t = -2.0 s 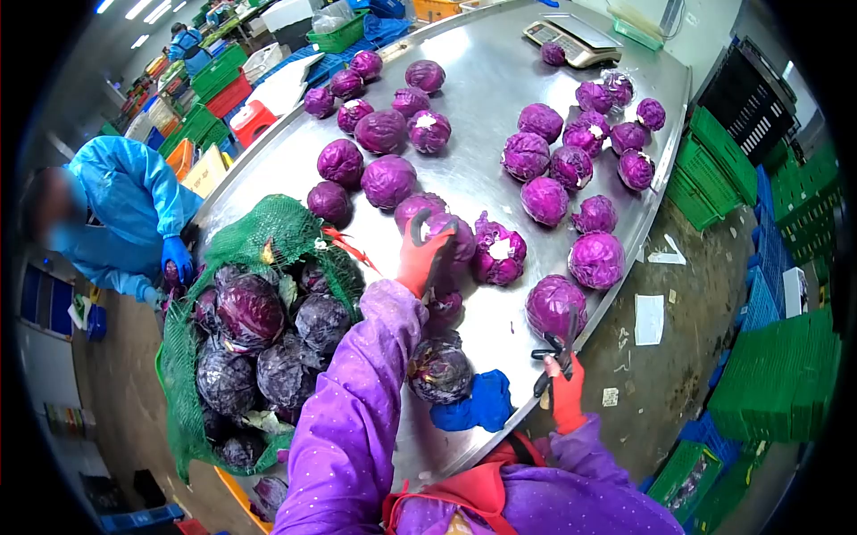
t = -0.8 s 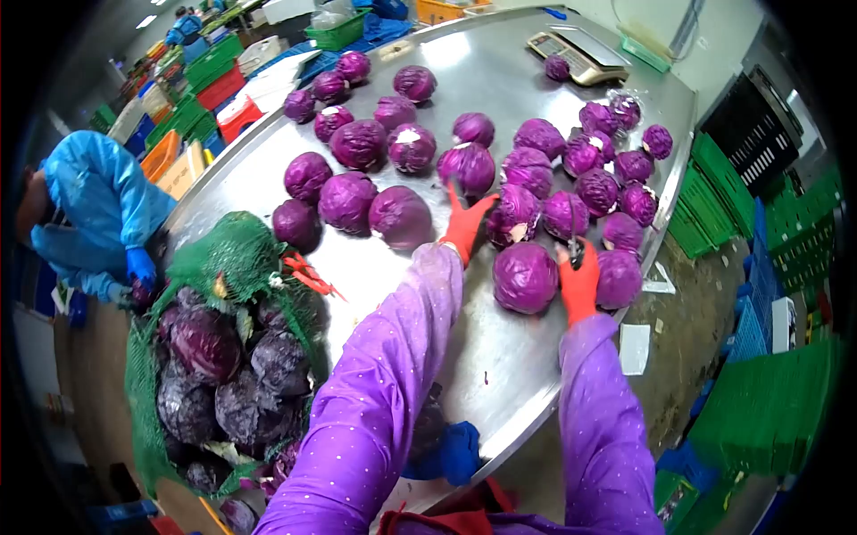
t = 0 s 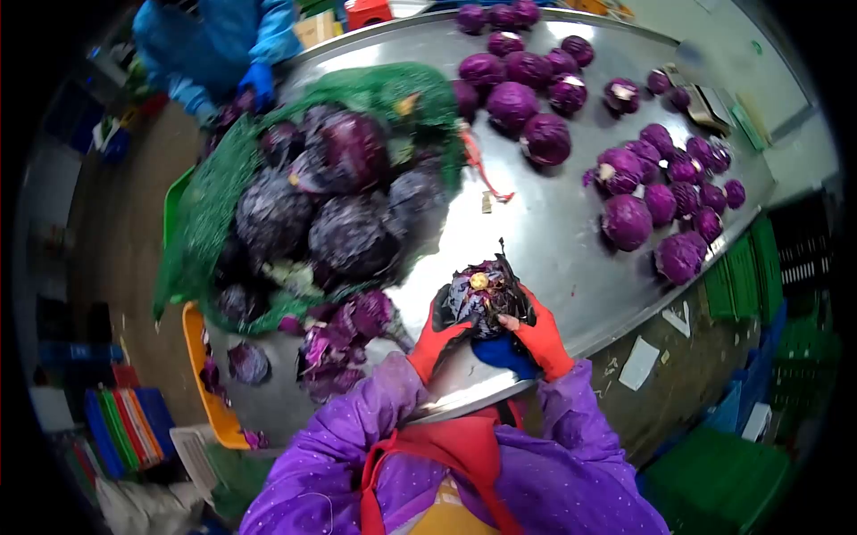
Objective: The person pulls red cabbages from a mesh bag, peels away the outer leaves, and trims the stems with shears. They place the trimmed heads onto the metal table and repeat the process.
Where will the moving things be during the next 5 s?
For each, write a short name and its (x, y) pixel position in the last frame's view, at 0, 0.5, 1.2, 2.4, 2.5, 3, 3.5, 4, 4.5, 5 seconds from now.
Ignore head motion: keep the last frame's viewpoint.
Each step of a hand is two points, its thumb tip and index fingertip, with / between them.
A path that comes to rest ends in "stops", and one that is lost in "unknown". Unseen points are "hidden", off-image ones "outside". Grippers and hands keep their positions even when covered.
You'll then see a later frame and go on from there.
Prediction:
red cabbage with dark outer leaves: (483, 297) (307, 385) (286, 399) (262, 410) (267, 408) (268, 398) (257, 402) (263, 403) (268, 400) (276, 400)
trimming knife: (508, 274) (359, 345) (319, 374) (308, 376) (298, 372) (274, 373) (270, 378) (270, 380) (277, 393) (284, 358)
left hand: (468, 323)/(451, 286) (327, 402)/(287, 372) (312, 416)/(262, 396) (269, 418)/(250, 399) (274, 407)/(254, 396) (284, 402)/(266, 386) (270, 410)/(248, 391) (293, 410)/(249, 387) (301, 407)/(259, 388) (304, 413)/(258, 383)
right hand: (502, 318)/(510, 284) (356, 375)/(362, 366) (324, 405)/(328, 388) (312, 395)/(309, 386) (306, 391)/(305, 379) (278, 388)/(276, 366) (279, 389)/(275, 374) (272, 397)/(269, 367) (284, 404)/(273, 373) (284, 371)/(281, 346)

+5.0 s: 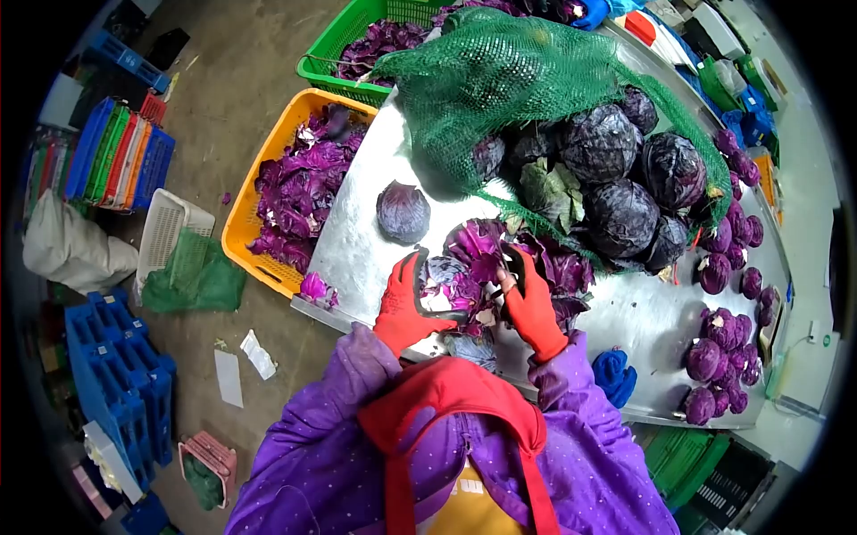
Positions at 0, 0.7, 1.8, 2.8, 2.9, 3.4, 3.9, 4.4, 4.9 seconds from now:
red cabbage with dark outer leaves: (446, 289) (442, 282) (464, 282) (475, 284) (475, 280) (459, 275) (462, 266) (446, 277) (443, 278)
trimming knife: (508, 261) (466, 281) (488, 277) (502, 270) (503, 263) (502, 275) (492, 274) (482, 272) (468, 266)
left hand: (451, 321)/(421, 250) (454, 315)/(415, 254) (481, 311)/(442, 243) (475, 320)/(463, 245) (473, 318)/(469, 244) (469, 311)/(431, 250) (479, 296)/(442, 241) (458, 293)/(424, 244) (458, 304)/(431, 245)
right hand: (500, 274)/(509, 245) (471, 292)/(473, 260) (490, 289)/(497, 257) (498, 283)/(505, 266) (500, 277)/(504, 265) (502, 294)/(518, 258) (490, 265)/(494, 237) (479, 289)/(493, 255) (467, 285)/(485, 244)

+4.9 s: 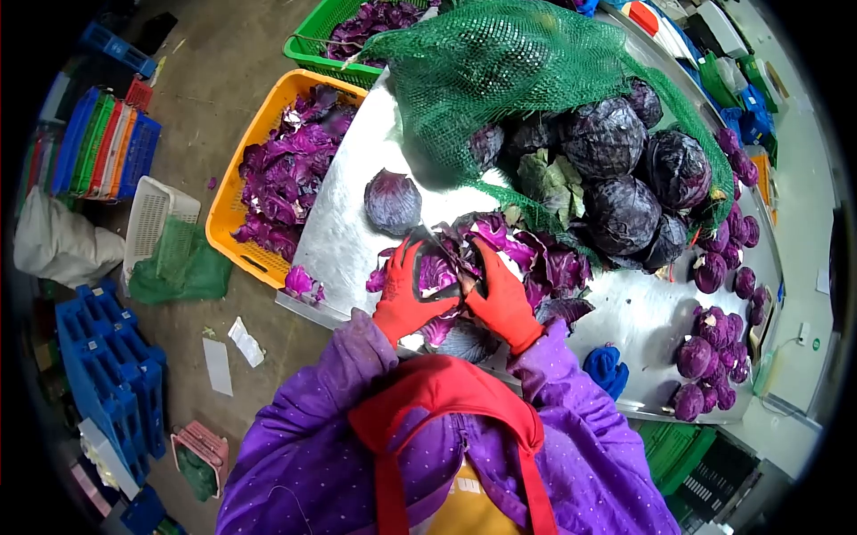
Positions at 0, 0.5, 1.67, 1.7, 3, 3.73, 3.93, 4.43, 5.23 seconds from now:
red cabbage with dark outer leaves: (435, 274) (429, 283) (435, 277) (434, 277) (428, 304) (424, 307) (425, 306) (421, 284) (451, 298)
trimming knife: (462, 262) (520, 242) (443, 257) (445, 255) (452, 213) (466, 291) (476, 275) (506, 263) (493, 295)
left hand: (450, 301)/(423, 239) (433, 316)/(399, 255) (446, 309)/(423, 244) (446, 308)/(422, 245) (421, 303)/(410, 270) (424, 309)/(404, 271) (416, 303)/(401, 271) (414, 297)/(393, 266) (446, 310)/(430, 277)
right hand: (461, 283)/(480, 239) (511, 250)/(518, 236) (458, 288)/(458, 250) (458, 286)/(457, 251) (453, 249)/(467, 228) (458, 302)/(465, 289) (465, 285)/(475, 280) (483, 272)/(503, 250) (478, 313)/(495, 279)

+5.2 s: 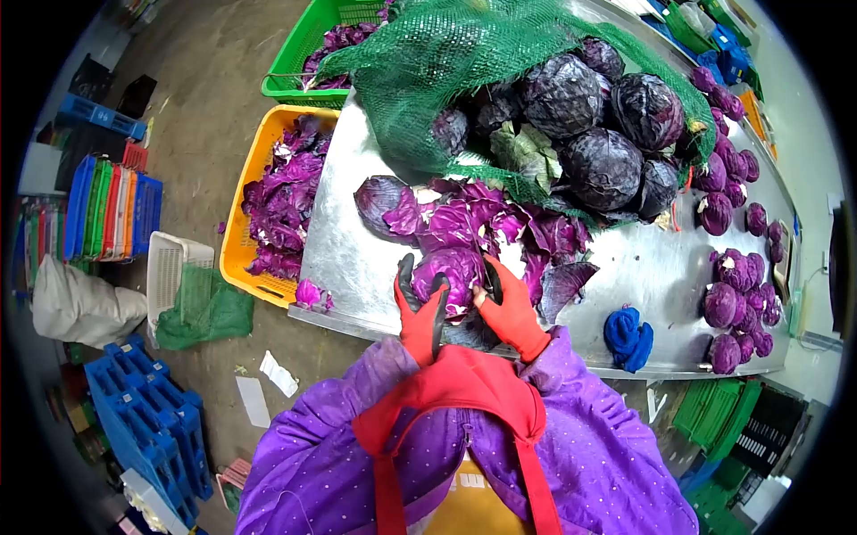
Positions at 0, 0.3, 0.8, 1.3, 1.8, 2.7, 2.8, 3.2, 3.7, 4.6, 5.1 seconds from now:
red cabbage with dark outer leaves: (447, 281) (454, 286) (457, 293) (419, 286) (408, 280) (399, 268) (405, 267) (413, 279) (419, 269) (422, 264) (404, 262)
trimming knife: (487, 270) (494, 276) (499, 278) (525, 249) (462, 235) (509, 232) (472, 255) (440, 253) (471, 217) (450, 251) (502, 211)
left hand: (445, 294)/(425, 266) (457, 297)/(419, 259) (460, 333)/(442, 266) (432, 311)/(405, 257) (360, 264)/(413, 248) (356, 272)/(405, 251) (360, 270)/(408, 249) (368, 272)/(417, 253) (372, 259)/(411, 243) (415, 272)/(404, 238) (369, 267)/(396, 242)
right hand: (475, 291)/(487, 255) (484, 297)/(491, 260) (487, 290)/(491, 267) (500, 275)/(504, 257) (458, 294)/(458, 247) (490, 270)/(498, 228) (456, 299)/(470, 238) (449, 270)/(445, 243) (462, 263)/(465, 223) (459, 274)/(458, 235) (492, 233)/(497, 217)

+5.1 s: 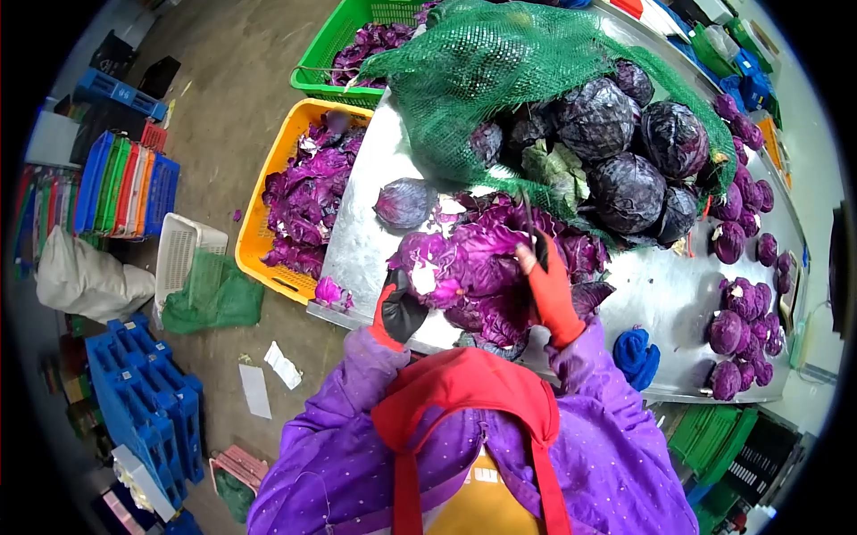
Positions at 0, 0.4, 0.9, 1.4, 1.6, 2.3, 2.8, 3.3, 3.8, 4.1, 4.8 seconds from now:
red cabbage with dark outer leaves: (431, 269) (435, 267) (438, 268) (434, 264) (445, 264) (449, 268) (452, 259) (469, 268) (468, 264) (460, 272) (457, 286)
trimming knife: (530, 227) (491, 239) (507, 237) (516, 242) (481, 242) (471, 263) (476, 253) (504, 235) (489, 256) (505, 230) (496, 242)
left hand: (397, 272)/(424, 249) (432, 288)/(412, 245) (420, 290)/(412, 251) (388, 263)/(427, 244) (404, 270)/(432, 255) (444, 282)/(422, 251) (463, 285)/(430, 238) (479, 306)/(445, 243) (472, 307)/(444, 245) (462, 309)/(434, 245) (463, 310)/(437, 256)
right hand: (519, 248)/(524, 232) (475, 282)/(482, 253) (492, 277)/(488, 256) (510, 278)/(518, 239) (467, 298)/(480, 253) (483, 288)/(491, 248) (492, 279)/(498, 241) (513, 258)/(511, 238) (502, 270)/(504, 243) (513, 247)/(510, 234) (489, 256)/(492, 237)

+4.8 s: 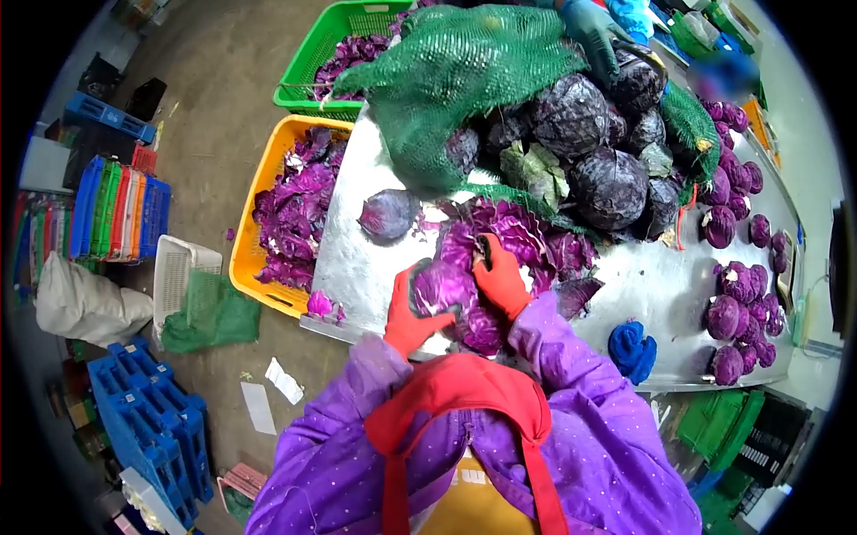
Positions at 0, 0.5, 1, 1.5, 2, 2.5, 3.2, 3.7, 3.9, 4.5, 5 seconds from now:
red cabbage with dark outer leaves: (443, 292) (404, 291) (417, 275) (411, 274) (392, 276) (415, 303) (436, 309) (431, 304) (430, 294) (447, 321) (481, 310)
trimming knife: (479, 246) (527, 220) (466, 260) (474, 240) (506, 229) (447, 257) (489, 241) (540, 232) (494, 243) (502, 247) (545, 295)
left hand: (450, 315)/(421, 264) (355, 301)/(391, 268) (425, 297)/(377, 254) (426, 297)/(367, 255) (353, 277)/(386, 253) (362, 282)/(414, 269) (399, 312)/(411, 264) (385, 278)/(426, 262) (382, 268)/(430, 255) (399, 272)/(473, 271) (418, 274)/(478, 259)
right hand: (473, 260)/(476, 241) (511, 243)/(522, 212) (446, 294)/(457, 261) (462, 282)/(454, 262) (490, 273)/(487, 243) (443, 319)/(439, 267) (474, 270)/(481, 268) (519, 249)/(520, 240) (481, 298)/(489, 245) (502, 289)/(494, 264) (530, 342)/(540, 285)

